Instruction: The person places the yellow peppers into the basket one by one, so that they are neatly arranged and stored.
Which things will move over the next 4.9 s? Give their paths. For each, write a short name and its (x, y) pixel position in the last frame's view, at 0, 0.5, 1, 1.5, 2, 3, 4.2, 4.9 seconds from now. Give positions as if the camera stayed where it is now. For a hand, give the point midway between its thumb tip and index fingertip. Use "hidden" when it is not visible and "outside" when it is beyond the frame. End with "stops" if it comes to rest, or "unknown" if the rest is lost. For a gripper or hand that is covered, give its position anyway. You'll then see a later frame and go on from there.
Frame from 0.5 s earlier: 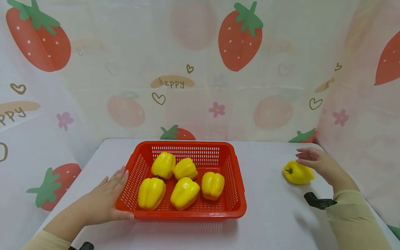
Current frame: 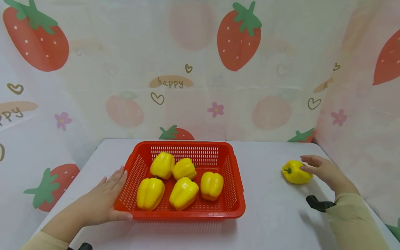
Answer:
yellow bell pepper: (296, 172) (296, 172) (296, 172) (294, 173) (292, 172) (292, 169) (285, 157) (266, 143)
right hand: (290, 159) (289, 162) (290, 166) (289, 169) (288, 169) (288, 166) (282, 155) (263, 142)

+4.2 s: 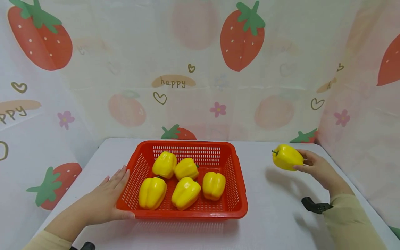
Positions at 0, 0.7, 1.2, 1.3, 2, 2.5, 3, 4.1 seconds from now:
yellow bell pepper: (288, 158) (269, 144) (248, 141) (243, 141) (220, 146) (215, 149) (214, 164) (214, 164)
right hand: (284, 155) (266, 143) (246, 140) (242, 141) (220, 144) (215, 146) (218, 148) (227, 147)

